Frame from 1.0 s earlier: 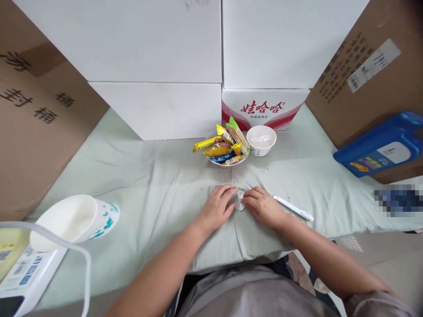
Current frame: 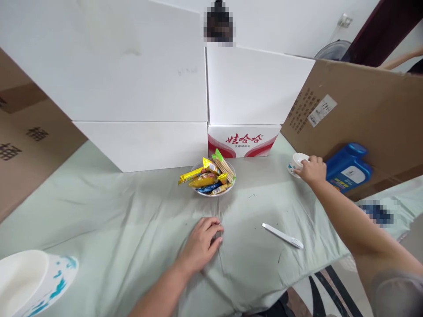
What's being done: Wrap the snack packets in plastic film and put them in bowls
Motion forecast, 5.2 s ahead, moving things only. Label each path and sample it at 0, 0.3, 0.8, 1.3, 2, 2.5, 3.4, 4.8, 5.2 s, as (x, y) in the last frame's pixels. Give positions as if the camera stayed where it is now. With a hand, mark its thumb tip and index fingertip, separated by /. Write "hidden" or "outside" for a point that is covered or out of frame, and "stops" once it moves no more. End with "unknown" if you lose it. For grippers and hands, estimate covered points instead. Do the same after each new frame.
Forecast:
white paper bowl with teal pattern: (298, 165) (292, 149) (283, 129) (283, 129) (283, 129) hidden hidden hidden hidden
clear bowl of snack sticks: (213, 179) (213, 179) (211, 177) (265, 174) (290, 146) (278, 144) stops
white paper bowl with teal pattern: hidden hidden hidden hidden hidden (89, 133) (89, 133) (69, 129) (90, 173)
left hand: (218, 237)/(224, 232) (218, 236)/(224, 231) (217, 237)/(223, 233) (217, 238)/(223, 233) (218, 237)/(224, 234) (226, 239)/(227, 231) (147, 208)/(154, 211) (100, 135)/(94, 130) (101, 178)/(97, 176)
right hand: (294, 169)/(300, 164) (288, 161)/(294, 151) (233, 184)/(229, 172) (281, 188)/(282, 182) (284, 159)/(291, 154) (243, 180)/(243, 171) (191, 200)/(192, 187) (187, 202)/(188, 192) (188, 200)/(189, 190)

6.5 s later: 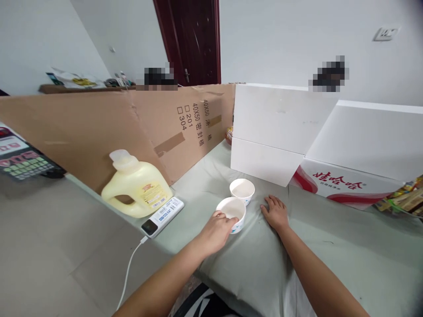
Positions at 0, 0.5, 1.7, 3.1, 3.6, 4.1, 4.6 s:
white paper bowl with teal pattern: (231, 214) (193, 225) stops
pink translucent plastic bowl: (229, 136) (229, 136) (214, 162) (261, 212) (256, 216) (240, 204) (236, 193)
brown snack packet: hidden hidden hidden hidden (250, 233) (241, 225) (240, 212)
yellow snack packet in film: hidden hidden (214, 152) (263, 201) (261, 200) (232, 192) (223, 191)
left hand: (228, 228)/(237, 224) (212, 188)/(213, 183) (211, 186)/(213, 171) (266, 230)/(264, 220) (261, 216)/(248, 192) (235, 204)/(223, 190) (228, 201)/(214, 192)
right hand: (263, 205)/(266, 198) (263, 206)/(265, 199) (263, 205)/(265, 197) (280, 220)/(272, 227) (278, 217)/(265, 217) (256, 193)/(257, 189) (241, 177)/(247, 169)

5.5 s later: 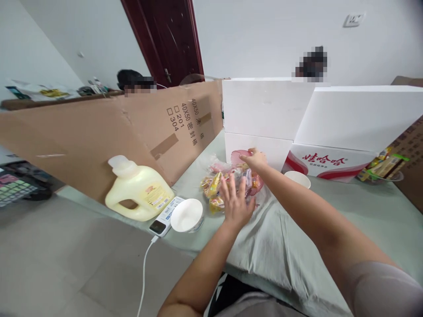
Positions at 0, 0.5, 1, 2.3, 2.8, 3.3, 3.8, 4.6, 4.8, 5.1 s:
pink translucent plastic bowl: (246, 172) (247, 171) (252, 173) hidden (285, 186) stops
brown snack packet: (247, 209) (251, 215) (251, 215) (251, 215) (251, 215) (251, 215) (251, 215) (248, 214) (249, 215) (247, 218)
red snack packet in film: hidden hidden hidden (216, 165) (216, 165) (218, 168) (216, 165) (194, 178) (189, 181) hidden
left hand: (251, 195)/(241, 176) (255, 179)/(250, 167) (254, 181)/(259, 172) (254, 193)/(256, 181) (215, 157)/(207, 149) (220, 164)/(217, 163) (216, 165)/(215, 161) unknown
right hand: (240, 156)/(248, 151) (245, 159)/(251, 153) (258, 160)/(262, 156) unknown

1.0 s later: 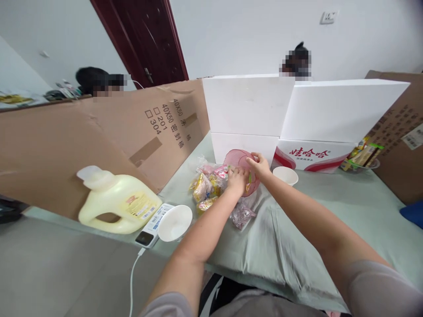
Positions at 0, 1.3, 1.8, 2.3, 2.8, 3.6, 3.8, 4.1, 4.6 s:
pink translucent plastic bowl: (242, 172) hidden (275, 181) stops
red snack packet in film: hidden (204, 167) (204, 167) (207, 169) (205, 167) (182, 182) (177, 186) hidden hidden
left hand: (244, 179)/(249, 170) (245, 191)/(246, 179) (203, 158)/(194, 151) (209, 165)/(207, 164) (205, 167)/(204, 163) unknown

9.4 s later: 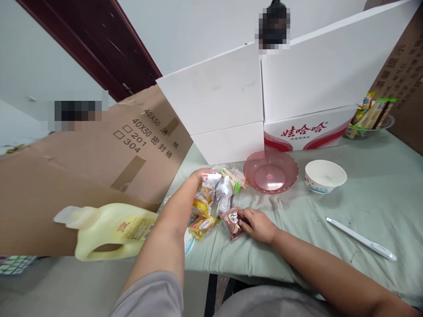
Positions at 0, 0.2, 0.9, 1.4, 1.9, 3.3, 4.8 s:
white utility knife: (361, 239) (361, 239) (361, 239) (354, 236) (308, 231) (391, 246) (391, 246)
pink and white snack packet: hidden (209, 165) (279, 206) (300, 222) (296, 221) (299, 227) (258, 177)
clear plastic film sheet: hidden (209, 165) (278, 205) (297, 222) (294, 221) (291, 244) (281, 228)
right hand: (241, 222)/(238, 218) (241, 224)/(237, 218) (293, 200)/(290, 198) (355, 241)/(349, 230) (318, 233)/(306, 226) (351, 278)/(338, 273) (315, 219)/(304, 211)

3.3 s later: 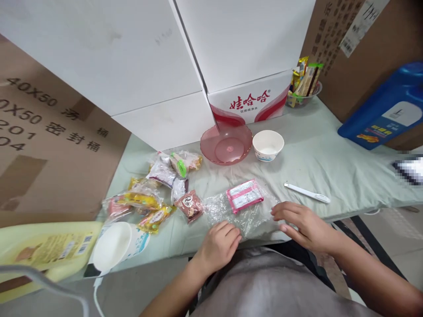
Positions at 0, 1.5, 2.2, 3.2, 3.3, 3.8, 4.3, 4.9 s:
white utility knife: (307, 193) (307, 193) (307, 193) (307, 193) (307, 193) (307, 193) (318, 185) (320, 187)
pink and white snack packet: (245, 196) (204, 157) (224, 146) stops
clear plastic film sheet: (239, 212) (236, 200) (242, 191) (249, 202) (249, 196) (251, 198) (253, 193) (250, 195)
left hand: (240, 237)/(242, 239) (196, 160)/(199, 161) (246, 218)/(247, 198) (218, 224)/(215, 225) (217, 210)/(212, 203) (220, 193)/(213, 180) (250, 209)/(252, 193) (232, 217)/(231, 200)
right hand: (279, 225)/(273, 224) (263, 185)/(256, 180) (272, 187)/(271, 177) (295, 220)/(286, 219) (291, 208)/(284, 200) (286, 193)/(286, 184) (299, 182)/(299, 175) (273, 219)/(270, 196)

